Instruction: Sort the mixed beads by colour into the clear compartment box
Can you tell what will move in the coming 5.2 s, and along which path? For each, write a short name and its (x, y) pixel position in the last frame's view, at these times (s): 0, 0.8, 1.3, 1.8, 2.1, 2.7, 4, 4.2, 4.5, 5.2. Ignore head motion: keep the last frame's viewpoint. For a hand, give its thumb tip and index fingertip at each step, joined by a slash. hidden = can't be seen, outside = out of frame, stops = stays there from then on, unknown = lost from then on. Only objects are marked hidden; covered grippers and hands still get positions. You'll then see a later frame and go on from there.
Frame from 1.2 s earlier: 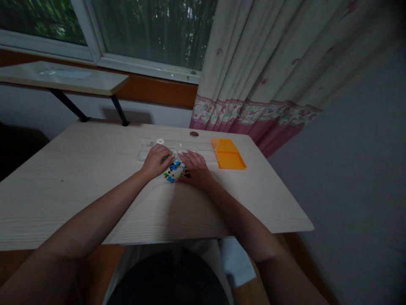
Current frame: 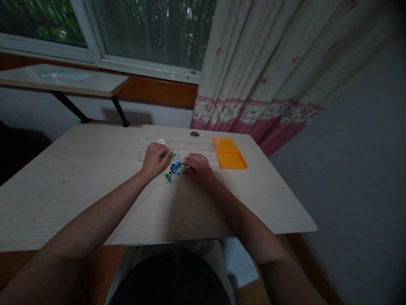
left hand: (171, 153)/(170, 155) (169, 151)/(168, 153) (167, 151)/(168, 150) (179, 164)/(182, 161) (183, 169)/(182, 165) (180, 164)/(180, 163) (168, 151)/(168, 152) stops
right hand: (184, 170)/(183, 164) (185, 173)/(184, 173) (185, 172)/(184, 173) (185, 164)/(186, 165) (184, 164)/(184, 166) (186, 163)/(182, 163) (184, 169)/(181, 169) (185, 170)/(181, 168) stops

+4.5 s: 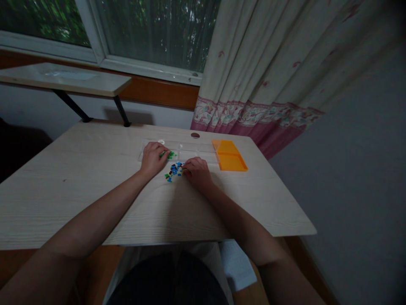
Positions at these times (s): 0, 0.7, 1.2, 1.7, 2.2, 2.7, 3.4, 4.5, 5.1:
small green bead: hidden hidden (185, 163) (183, 162) (175, 151) hidden hidden hidden hidden
left hand: (169, 152)/(169, 152) (168, 151)/(170, 151) (181, 167)/(183, 162) (181, 167)/(184, 164) (173, 156)/(176, 153) (168, 151)/(170, 149) (168, 152)/(171, 149) (169, 153)/(172, 150) (182, 168)/(185, 160)
right hand: (185, 171)/(183, 169) (185, 166)/(184, 167) (187, 163)/(186, 165) (186, 163)/(184, 167) (193, 159)/(189, 160) (197, 164)/(196, 165) (193, 167)/(192, 165) (192, 164)/(191, 165) (185, 164)/(184, 166)

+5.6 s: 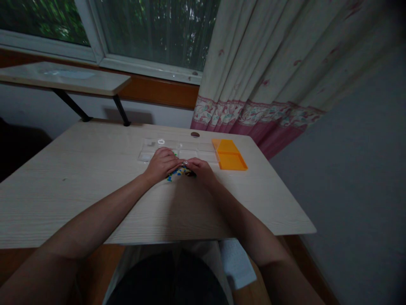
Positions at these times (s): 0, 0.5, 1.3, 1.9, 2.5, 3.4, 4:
small green bead: hidden hidden (186, 161) (184, 161) (172, 151) hidden hidden
left hand: (180, 166)/(185, 162) (172, 153)/(171, 151) (181, 166)/(185, 161) (180, 166)/(185, 162) (172, 154)/(173, 153) (169, 153)/(170, 152) (182, 169)/(186, 164)
right hand: (185, 163)/(183, 165) (186, 162)/(185, 164) (185, 162)/(183, 166) (185, 162)/(182, 167) (195, 158)/(191, 157) (205, 169)/(204, 171) (189, 167)/(186, 167)

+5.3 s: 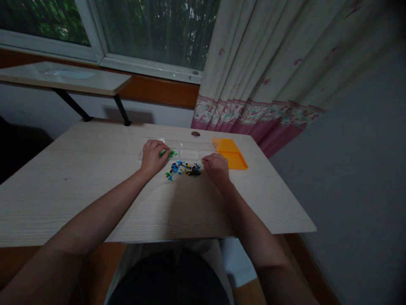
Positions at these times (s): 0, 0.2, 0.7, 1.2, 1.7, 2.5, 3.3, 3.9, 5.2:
left hand: (170, 151)/(169, 151) (169, 151)/(169, 150) (169, 150)/(168, 150) (181, 164)/(184, 160) (182, 167)/(186, 163) (169, 150)/(169, 149) (169, 150)/(169, 149) (169, 149)/(169, 150) (182, 167)/(185, 163)
right hand: (204, 161)/(202, 161) (203, 165)/(203, 166) (202, 165)/(203, 166) (191, 164)/(189, 165) (187, 164)/(185, 166) (199, 176)/(193, 176) (201, 172)/(198, 173) (200, 172)/(197, 172) (186, 164)/(185, 166)

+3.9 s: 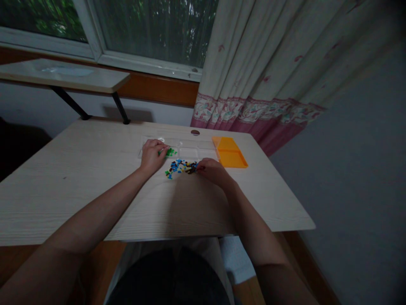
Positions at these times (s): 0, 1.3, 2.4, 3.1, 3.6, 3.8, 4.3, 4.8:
left hand: (168, 148)/(169, 148) (181, 165)/(184, 161) (170, 148)/(171, 148) (169, 150)/(170, 148) (178, 160)/(183, 156) (181, 165)/(186, 159) (179, 160)/(182, 158) (172, 151)/(174, 149)
right hand: (199, 170)/(197, 171) (186, 162)/(185, 164) (177, 178)/(175, 176) (178, 174)/(176, 174) (188, 159)/(186, 161) (186, 160)/(185, 162) (186, 160)/(184, 162) (182, 170)/(178, 163)

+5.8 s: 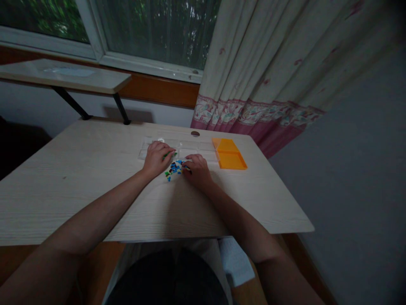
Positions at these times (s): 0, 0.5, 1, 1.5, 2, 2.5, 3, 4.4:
left hand: (173, 153)/(175, 152) (173, 153)/(175, 152) (178, 160)/(180, 157) (182, 166)/(183, 164) (178, 160)/(180, 158) (170, 150)/(171, 149) (167, 149)/(169, 146) (171, 151)/(171, 151)
right hand: (185, 169)/(182, 166) (185, 167)/(183, 168) (188, 159)/(187, 161) (185, 160)/(184, 164) (184, 162)/(179, 158) (175, 176)/(171, 175) (176, 173)/(176, 174) (177, 171)/(173, 163)

